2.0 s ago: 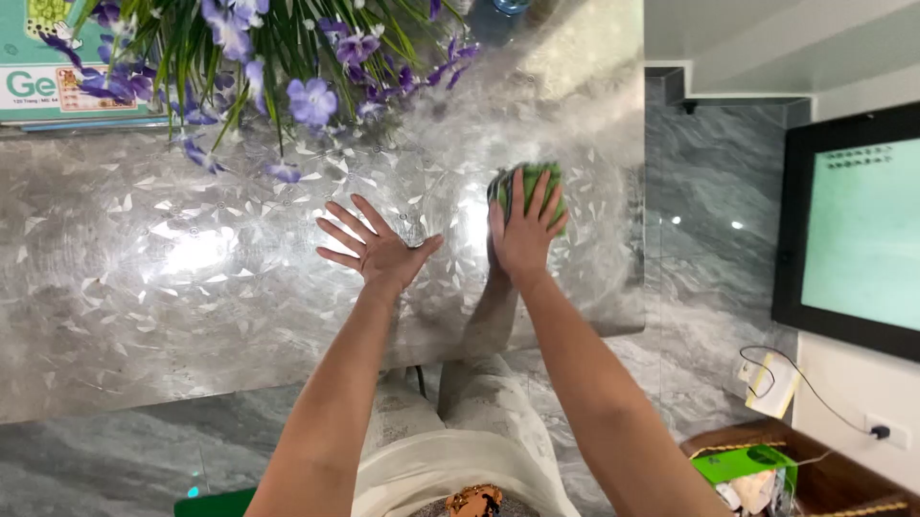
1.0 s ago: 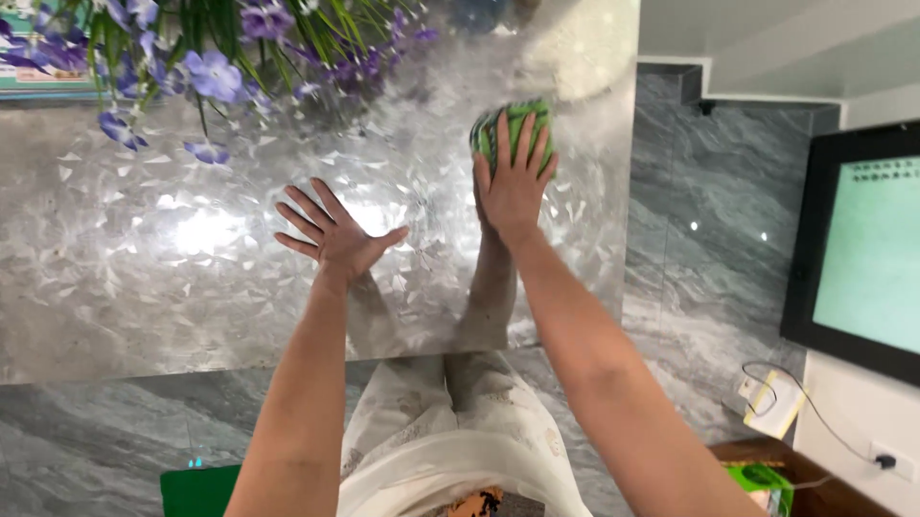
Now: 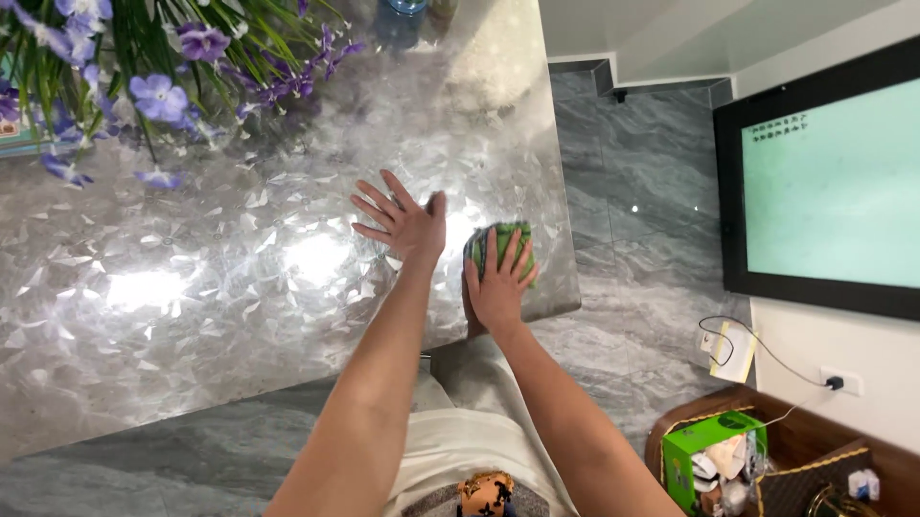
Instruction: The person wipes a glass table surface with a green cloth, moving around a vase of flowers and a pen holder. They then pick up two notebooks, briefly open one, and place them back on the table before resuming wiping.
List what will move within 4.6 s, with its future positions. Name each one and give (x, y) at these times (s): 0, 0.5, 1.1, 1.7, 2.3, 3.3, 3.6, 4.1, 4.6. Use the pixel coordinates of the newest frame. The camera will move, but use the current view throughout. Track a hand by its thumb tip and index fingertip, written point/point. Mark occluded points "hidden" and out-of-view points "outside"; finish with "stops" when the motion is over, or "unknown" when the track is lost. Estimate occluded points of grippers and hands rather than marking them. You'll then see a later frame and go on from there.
green cloth: (500, 254) (491, 113) (484, 67) (531, 259) (542, 235) outside outside (521, 69) (526, 139)
left hand: (440, 194)/(383, 172) (463, 196)/(380, 170) (470, 206)/(375, 169) (470, 201)/(379, 163) (467, 172)/(403, 151) (499, 125)/(401, 101) (502, 121)/(403, 98) (471, 115)/(401, 102) (465, 117)/(406, 103)
right hand: (469, 261)/(491, 228) (457, 119)/(481, 82) (452, 85)/(471, 43) (501, 277)/(519, 243) (508, 244)/(531, 210) outside outside (498, 98)/(505, 58) (500, 158)/(509, 119)

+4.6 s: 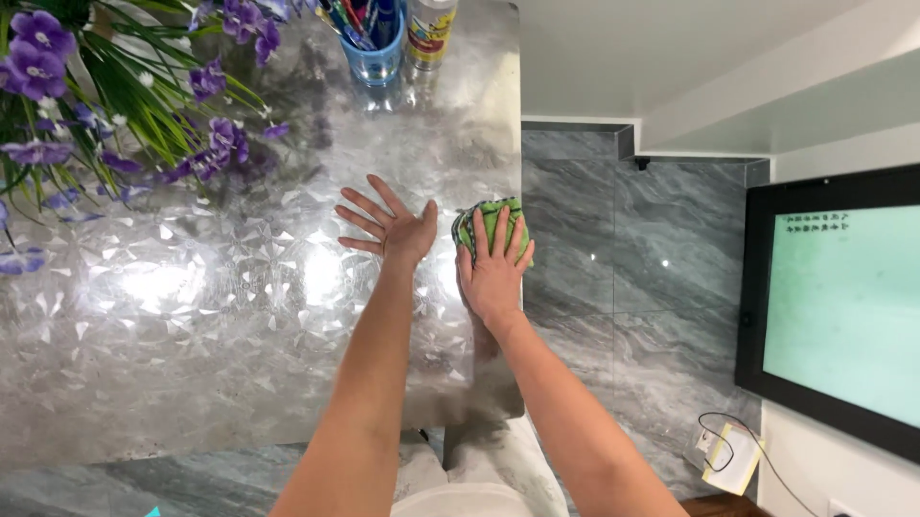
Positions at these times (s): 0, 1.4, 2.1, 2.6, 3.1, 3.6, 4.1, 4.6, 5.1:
green cloth: (492, 233) (485, 51) (491, 257) (486, 120) (492, 13) (501, 63) (507, 186) (505, 51) (502, 29)
right hand: (461, 247)/(476, 211) (455, 72)/(468, 31) (462, 277)/(475, 240) (461, 137)/(471, 100) (457, 28)/outside (486, 78)/(519, 48) (498, 197)/(523, 175) (498, 55)/(519, 45) (480, 51)/(510, 13)

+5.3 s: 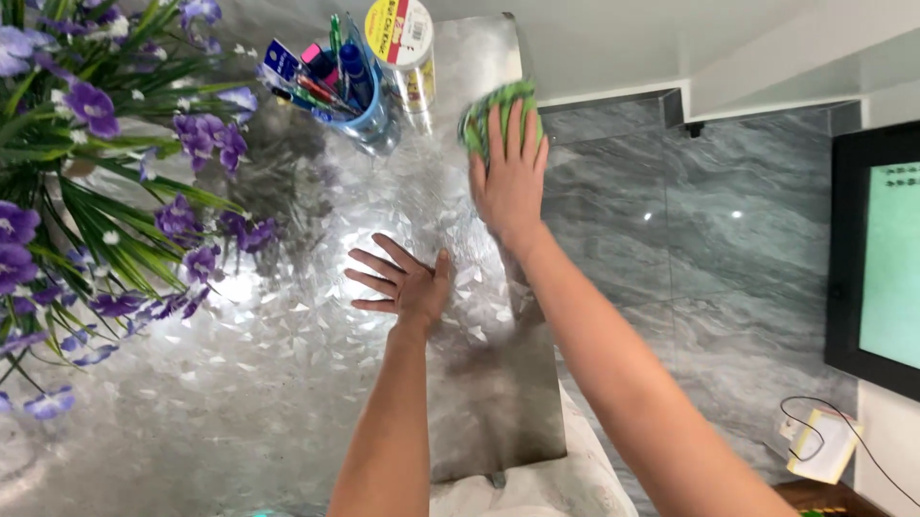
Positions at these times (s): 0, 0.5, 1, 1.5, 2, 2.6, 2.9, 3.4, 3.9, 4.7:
green cloth: (500, 119) (495, 179) (491, 27) (480, 114) (502, 298) (489, 218) (480, 158) (482, 179) (522, 299) (510, 97)
left hand: (444, 250)/(374, 239) (445, 247)/(376, 236) (452, 247)/(385, 241) (445, 244)/(383, 235) (436, 270)/(393, 242) (430, 308)/(400, 282) (427, 307)/(398, 281) (430, 307)/(400, 279) stops
right hand: (475, 153)/(494, 105) (470, 209)/(478, 166) (455, 63)/(468, 17) (457, 146)/(465, 101) (479, 327)/(485, 290) (454, 239)/(470, 199) (445, 175)/(463, 133) (451, 206)/(462, 164) (501, 322)/(542, 285) (502, 108)/(528, 86)

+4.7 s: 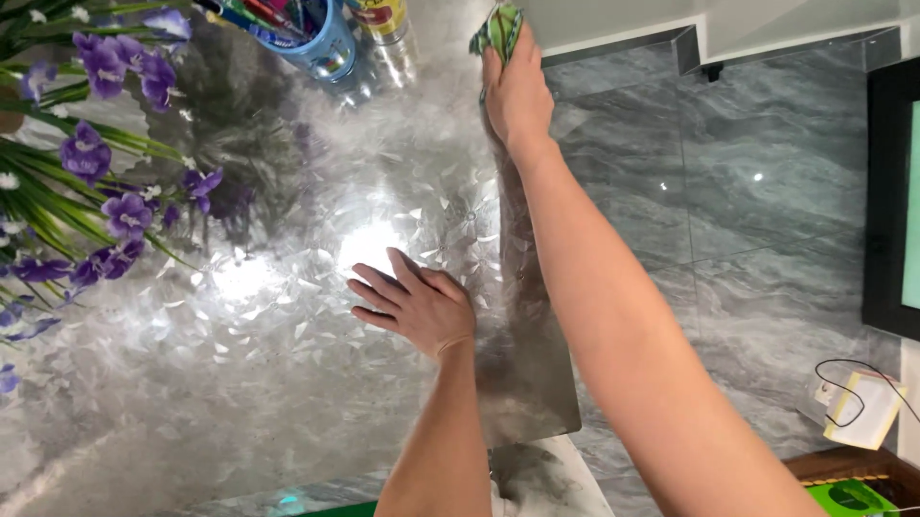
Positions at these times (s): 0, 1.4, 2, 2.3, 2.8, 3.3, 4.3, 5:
green cloth: (499, 36) (518, 145) (498, 13) (483, 132) (490, 238) (445, 115) (505, 326) (487, 116)
right hand: (489, 49)/(520, 22) (514, 160)/(538, 130) (492, 26)/outside (461, 168)/(469, 117) (465, 254)/(483, 211) (414, 133)/(425, 79) (470, 344)/(478, 305) (453, 126)/(472, 79)

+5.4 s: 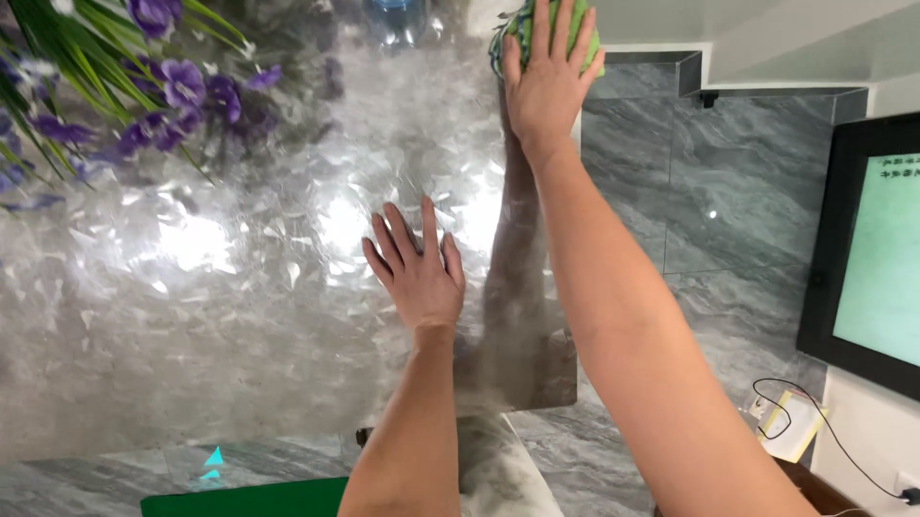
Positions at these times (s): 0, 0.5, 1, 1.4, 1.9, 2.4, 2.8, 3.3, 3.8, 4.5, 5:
green cloth: (546, 37) (511, 261) (540, 264) (553, 144) (560, 230) (559, 372) (557, 257) (560, 157) (545, 303) (522, 227) (538, 134)
left hand: (446, 233)/(424, 199) (443, 230)/(422, 197) (444, 228)/(421, 192) (440, 227)/(421, 191) (446, 231)/(426, 199) (447, 226)/(426, 192) (445, 226)/(424, 191) (442, 228)/(419, 192) (442, 226)/(420, 192) (358, 294)/(331, 261) (361, 292)/(332, 255)
right hand: (510, 36)/outside (472, 280)/(487, 237) (508, 270)/(557, 238) (556, 136)/(580, 120) (562, 227)/(571, 221) (563, 368)/(573, 351) (560, 248)/(576, 232) (562, 152)/(580, 136) (513, 317)/(547, 282) (484, 232)/(512, 196) (507, 125)/(537, 93)

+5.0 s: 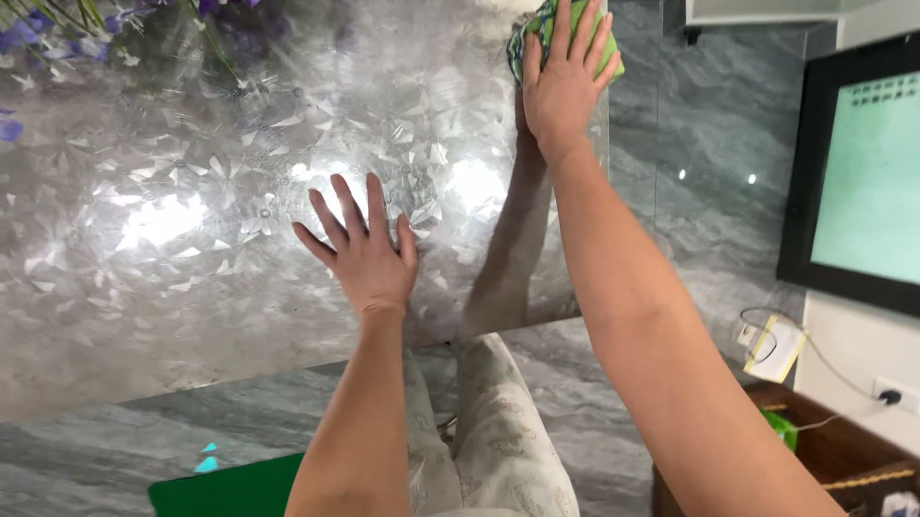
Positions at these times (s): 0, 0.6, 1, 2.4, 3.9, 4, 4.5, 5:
green cloth: (565, 43) (525, 278) (533, 191) (476, 283) (489, 265) (491, 282) (577, 181) (558, 206)
right hand: (532, 37)/outside (488, 282)/(517, 246) (496, 197)/(527, 158) (437, 292)/(460, 254) (449, 256)/(491, 233) (449, 272)/(493, 250) (543, 159)/(590, 143) (523, 181)/(573, 173)

